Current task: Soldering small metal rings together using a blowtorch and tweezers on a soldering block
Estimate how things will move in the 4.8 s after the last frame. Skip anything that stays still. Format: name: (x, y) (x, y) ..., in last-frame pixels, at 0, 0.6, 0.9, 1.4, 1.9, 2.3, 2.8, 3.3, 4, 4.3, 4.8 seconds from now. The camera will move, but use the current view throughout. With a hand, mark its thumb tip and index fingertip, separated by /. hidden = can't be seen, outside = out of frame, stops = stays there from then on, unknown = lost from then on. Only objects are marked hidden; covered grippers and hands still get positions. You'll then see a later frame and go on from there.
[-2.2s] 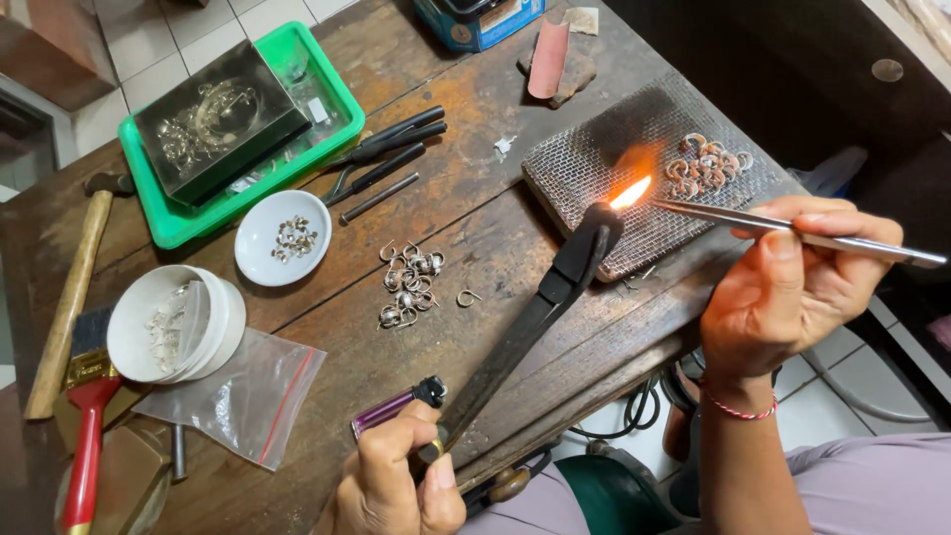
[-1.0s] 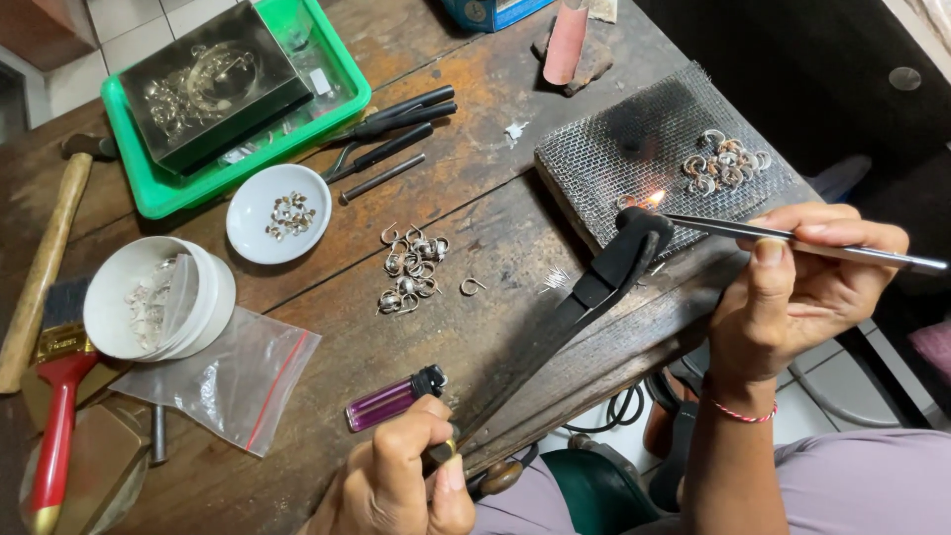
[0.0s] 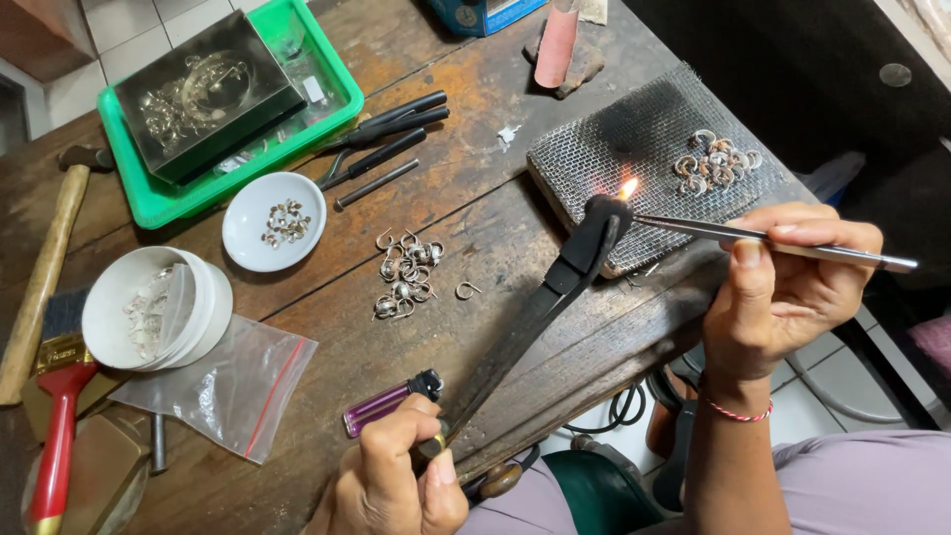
black blowtorch: (529, 321) (531, 321) (526, 320) (541, 330) (545, 329) (530, 322) (539, 329) (525, 316) (511, 313) (535, 326) (537, 329)
left hand: (441, 456)/(420, 416) (439, 458)/(423, 418) (422, 463)/(404, 434) (442, 459)/(428, 423) (446, 460)/(431, 426) (431, 453)/(420, 429) (447, 458)/(430, 428) (434, 455)/(418, 425) (426, 449)/(411, 420) (445, 460)/(428, 428) (447, 463)/(427, 432)

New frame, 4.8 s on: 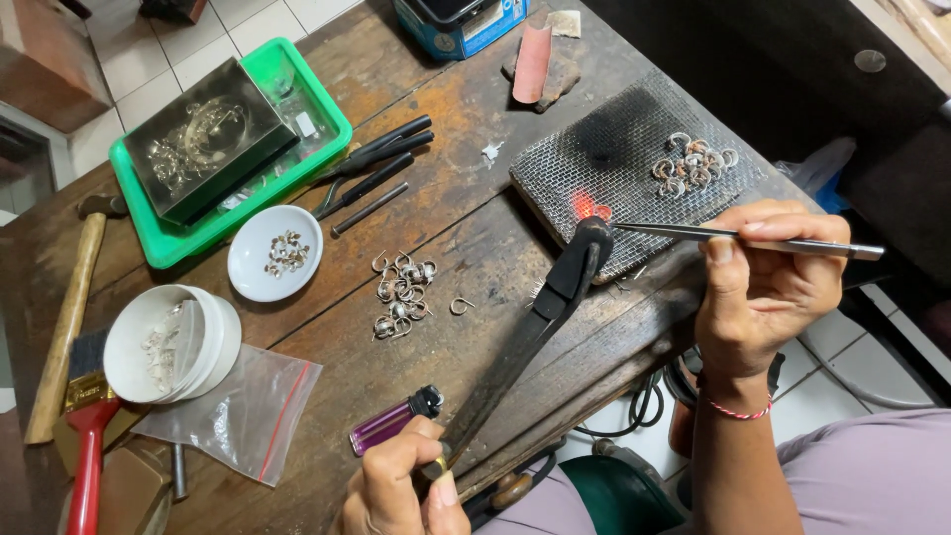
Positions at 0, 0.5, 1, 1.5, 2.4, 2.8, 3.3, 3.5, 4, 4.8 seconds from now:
black blowtorch: (526, 339) (525, 336) (522, 336) (526, 339) (523, 335) (524, 337) (520, 333) (428, 310) (490, 318) (510, 324)
long metal tweezers: (749, 239) (749, 239) (749, 240) (748, 242) (749, 242) (749, 242) (751, 241) (770, 241) (741, 248) (636, 334)
left hand: (445, 476)/(424, 447) (443, 473)/(426, 443) (442, 471)/(427, 443) (444, 471)/(429, 443) (442, 469)/(426, 441) (444, 474)/(425, 443) (436, 470)/(417, 443) (389, 483)/(356, 472) (413, 486)/(388, 444) (426, 487)/(404, 447)
right hand: (722, 229)/(758, 237) (722, 231)/(759, 239) (724, 230)/(756, 240) (725, 231)/(757, 241) (726, 233)/(760, 242) (725, 233)/(760, 242) (729, 234)/(763, 244) (755, 237)/(785, 240) (730, 248)/(764, 255) (599, 320)/(619, 327)

